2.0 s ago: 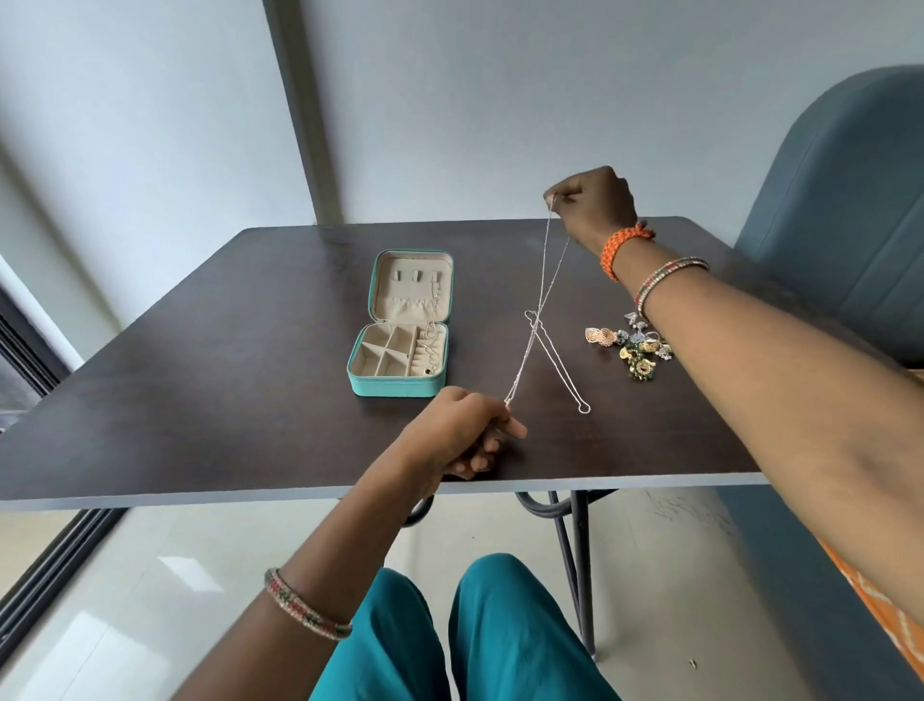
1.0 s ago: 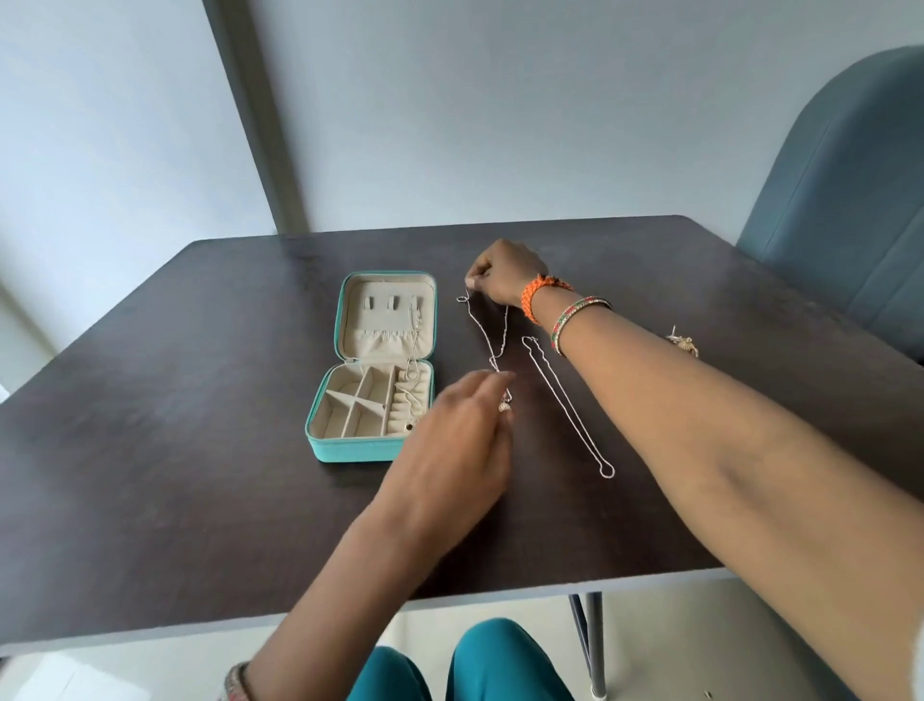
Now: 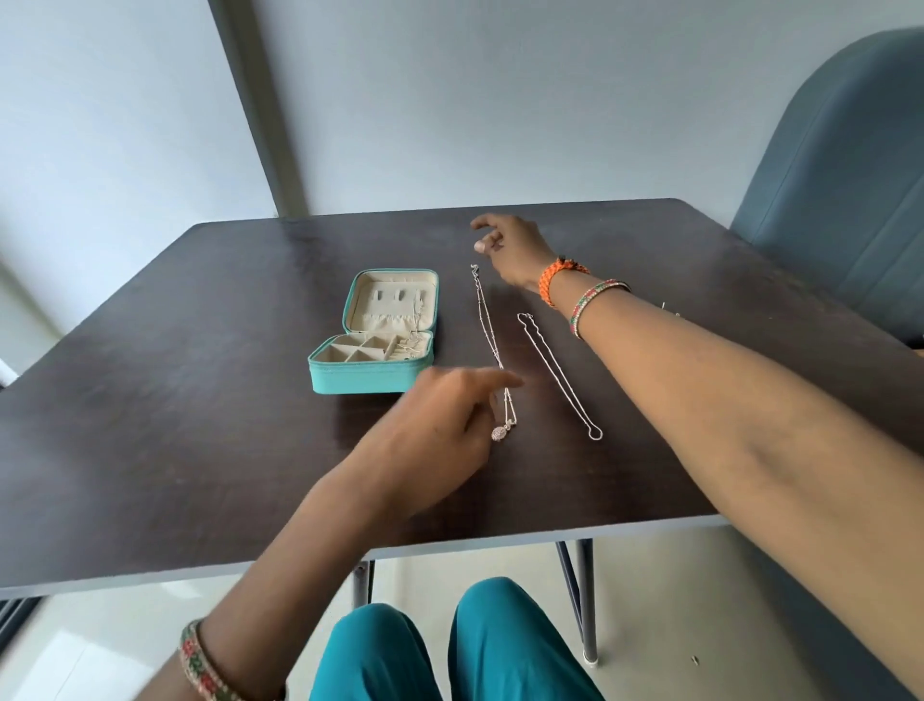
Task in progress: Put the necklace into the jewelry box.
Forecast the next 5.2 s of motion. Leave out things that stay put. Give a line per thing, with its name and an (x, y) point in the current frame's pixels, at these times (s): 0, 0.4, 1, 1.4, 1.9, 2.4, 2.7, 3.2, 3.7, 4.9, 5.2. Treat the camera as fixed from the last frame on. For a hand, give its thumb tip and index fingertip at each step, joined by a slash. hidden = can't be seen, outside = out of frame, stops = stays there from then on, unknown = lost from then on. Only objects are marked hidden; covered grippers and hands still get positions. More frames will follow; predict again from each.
teal jewelry box: (380, 337) (356, 338) (350, 362) (363, 381) (359, 379) (357, 379) (359, 379) (360, 379) (360, 381) (367, 382) (365, 422)
thin necklace with small dark pendant: (413, 321) (413, 321) (413, 321) (413, 321) (377, 359) (372, 357) (373, 350) (369, 350) (378, 281) (293, 217) (367, 320)
left hand: (470, 388)/(521, 368) (296, 274)/(326, 262) (336, 364)/(297, 383) (298, 365)/(302, 378) (300, 359)/(302, 373) (297, 370)/(305, 373) (298, 366)/(306, 373) (299, 364)/(314, 375) (303, 361)/(302, 351) (307, 356)/(303, 347) (250, 202)/(298, 211)
right hand: (481, 245)/(472, 231) (381, 296)/(373, 299) (381, 351)/(383, 285) (395, 366)/(375, 318) (387, 310)/(393, 315) (379, 291)/(384, 304) (386, 264)/(390, 276) (383, 256)/(389, 273) (390, 200)/(382, 208) (304, 94)/(297, 98) (280, 145)/(287, 176)

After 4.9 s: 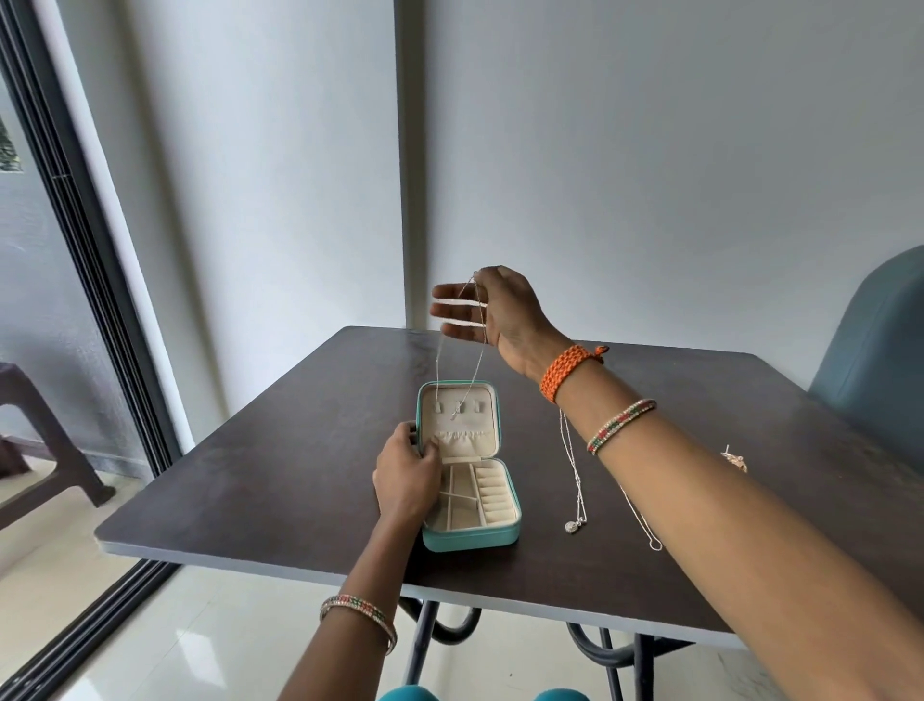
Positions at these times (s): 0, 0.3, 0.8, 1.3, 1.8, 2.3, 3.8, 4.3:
teal jewelry box: (466, 465) (476, 490) stops
thin necklace with small dark pendant: (461, 347) (498, 416) (569, 376) (598, 505) (573, 495) (536, 485) (565, 528) (545, 522)
left hand: (427, 437)/(424, 430) (437, 335)/(460, 342) (488, 367)/(499, 384) (545, 386)/(577, 399) (520, 445)/(504, 493) (448, 432)/(471, 414) (569, 483)/(584, 491) (541, 485)/(556, 497)
right hand: (477, 279)/(475, 284) (463, 308)/(464, 325) (620, 299)/(616, 313) (559, 414)/(547, 420) (580, 416)/(582, 397) (553, 458)/(552, 440) (564, 477)/(552, 423) (544, 462)/(571, 468)

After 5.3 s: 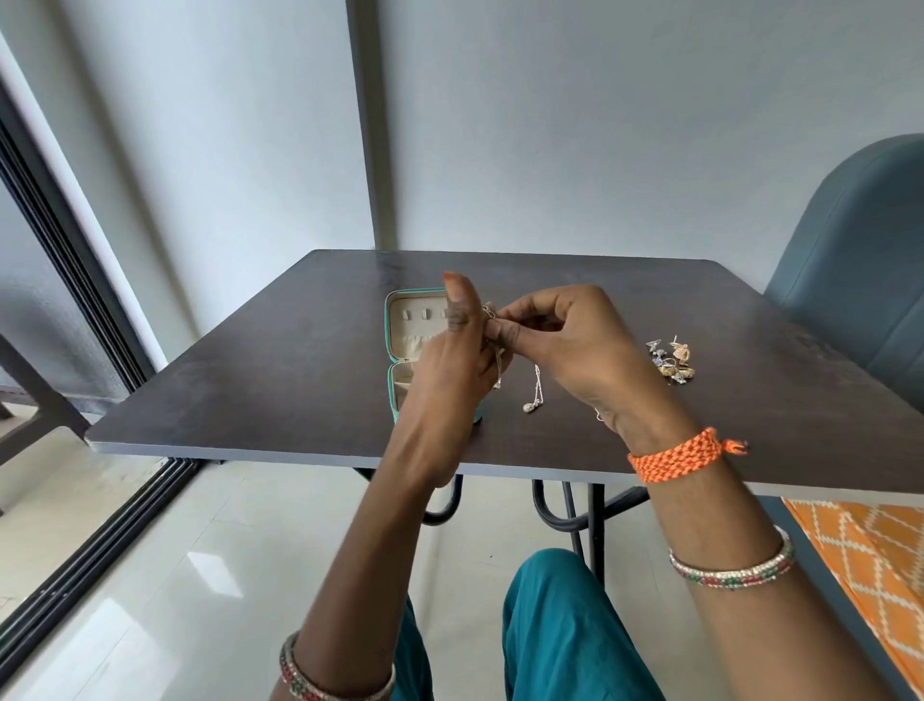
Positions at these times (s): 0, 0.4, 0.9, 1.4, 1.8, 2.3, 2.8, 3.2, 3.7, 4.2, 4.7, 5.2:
teal jewelry box: (417, 354) (417, 354) (417, 354) (417, 354) (417, 354) (417, 354) (417, 354) (408, 328) (407, 322) (407, 322) (402, 320) (400, 319)
thin necklace with small dark pendant: (494, 340) (474, 315) (459, 325) (456, 333) (462, 352) (434, 341) (427, 300) (418, 319) stops
left hand: (461, 256)/(531, 328) (437, 283)/(468, 331) (470, 322)/(471, 324) (420, 318)/(430, 319) (456, 316)/(469, 323) (435, 304)/(441, 312) (372, 292)/(381, 305) (395, 288)/(411, 287) stops
right hand: (483, 323)/(485, 326) (474, 297)/(476, 302) (458, 308)/(456, 318) (471, 334)/(475, 347) (473, 347)/(465, 345) (440, 312)/(438, 319) (415, 276)/(417, 282) (406, 302)/(407, 308) (412, 292)/(414, 298) (409, 304)/(412, 309) (415, 301)/(414, 297) (410, 296)/(418, 295)

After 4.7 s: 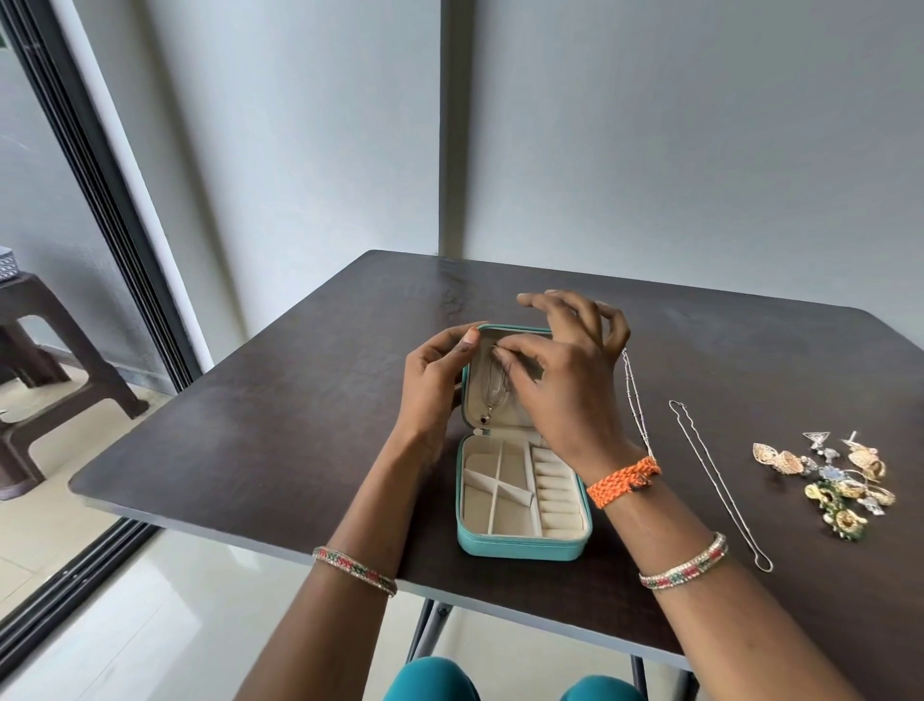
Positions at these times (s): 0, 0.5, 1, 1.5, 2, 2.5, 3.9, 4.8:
teal jewelry box: (515, 444) (517, 443) (518, 444) (504, 433) stops
thin necklace with small dark pendant: (494, 383) (495, 381) (495, 386) (470, 381) stops
left hand: (475, 334)/(495, 327) (477, 335)/(495, 327) (473, 336)/(490, 329) (452, 329)/(463, 324) (455, 331)/(473, 339) (457, 339)/(479, 362) (459, 341)/(476, 362) (473, 488)/(482, 472)
right hand: (499, 352)/(498, 347) (494, 346)/(504, 346) (506, 346)/(509, 343) (528, 402)/(479, 399) (562, 378)/(507, 357) (501, 422)/(488, 427) (475, 454)/(462, 452) (483, 476)/(495, 455)

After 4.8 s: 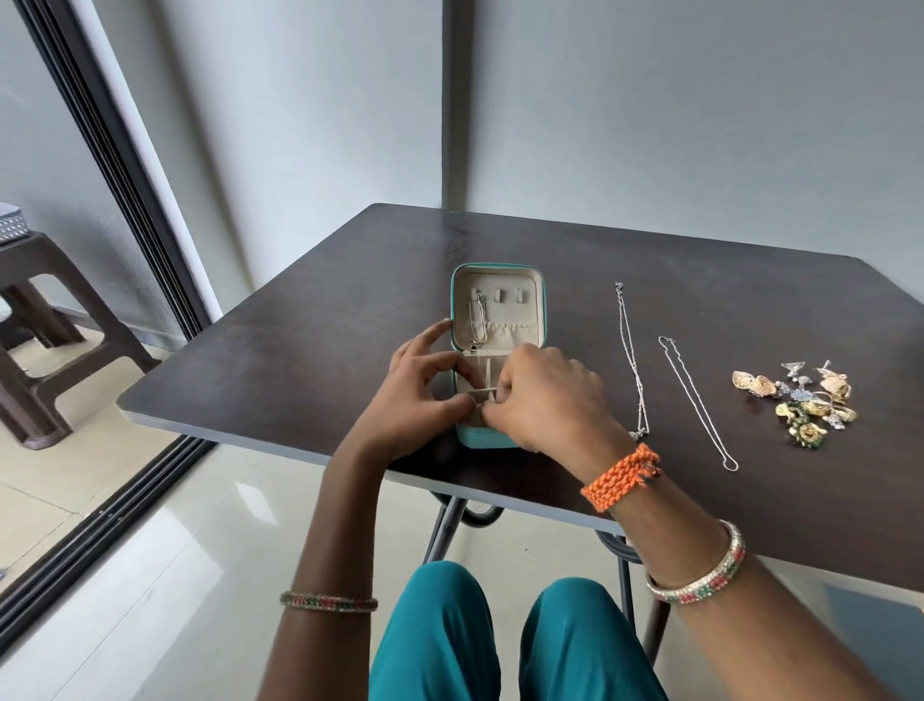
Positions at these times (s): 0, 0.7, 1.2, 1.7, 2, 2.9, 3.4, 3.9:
teal jewelry box: (498, 356) (541, 363) stops
plain silver chain: (697, 402) (697, 402) (697, 402) (697, 402) (697, 402) (697, 402) (697, 390) (772, 363)
left hand: (475, 406)/(483, 390) (474, 350)/(484, 335) (696, 385)/(723, 376) (718, 379)/(741, 377) (662, 350)/(686, 346) (630, 363)/(648, 356) (621, 358)/(643, 352) (694, 323)/(724, 317)
right hand: (484, 394)/(495, 378) (538, 373)/(556, 398) (837, 375)/(829, 403) (809, 405)/(808, 407) (746, 399)/(742, 410) (707, 394)/(706, 383) (696, 403)/(708, 418) (778, 293)/(781, 320)

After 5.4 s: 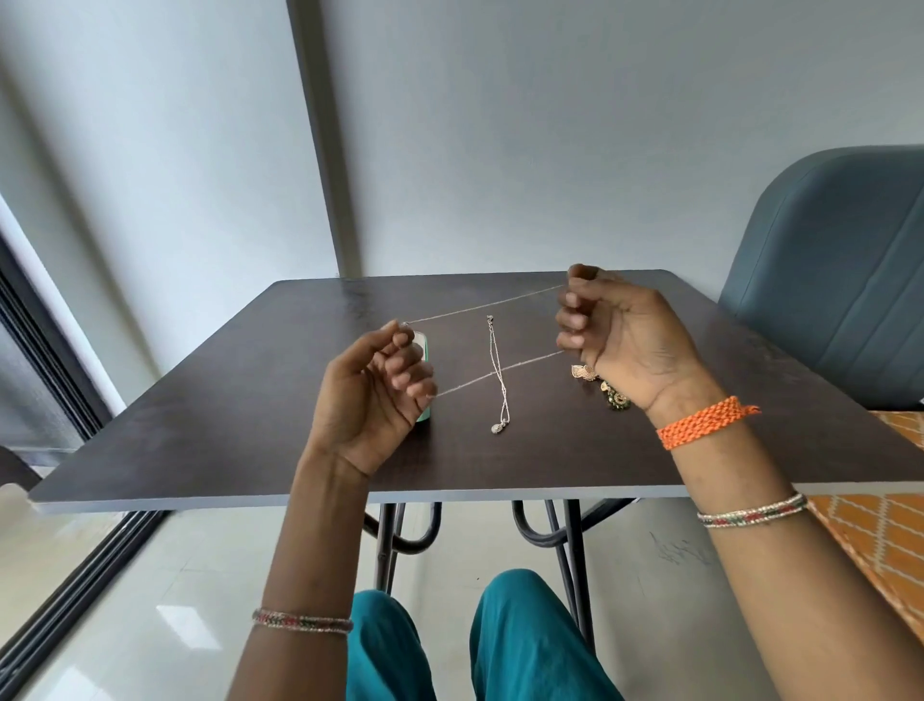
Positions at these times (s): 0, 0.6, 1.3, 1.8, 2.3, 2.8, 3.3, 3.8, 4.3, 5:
plain silver chain: (494, 340) (470, 370) (407, 363) (418, 391) (439, 379) (414, 371) (420, 374) (432, 396) (445, 394) (440, 403)
left hand: (397, 323)/(398, 339) (453, 348)/(473, 362) (379, 346)/(386, 340) (447, 355)/(468, 342) (488, 360)/(482, 335) (465, 354)/(443, 324) (465, 368)/(449, 318) (461, 371)/(458, 346) (458, 369)/(464, 346) (445, 366)/(461, 349)
right hand: (568, 291)/(579, 278) (469, 328)/(451, 318) (517, 319)/(512, 327) (464, 378)/(463, 392) (484, 338)/(480, 333) (478, 376)/(476, 356) (495, 327)/(499, 301) (472, 356)/(474, 322) (473, 353)/(490, 338) (460, 377)/(471, 364)

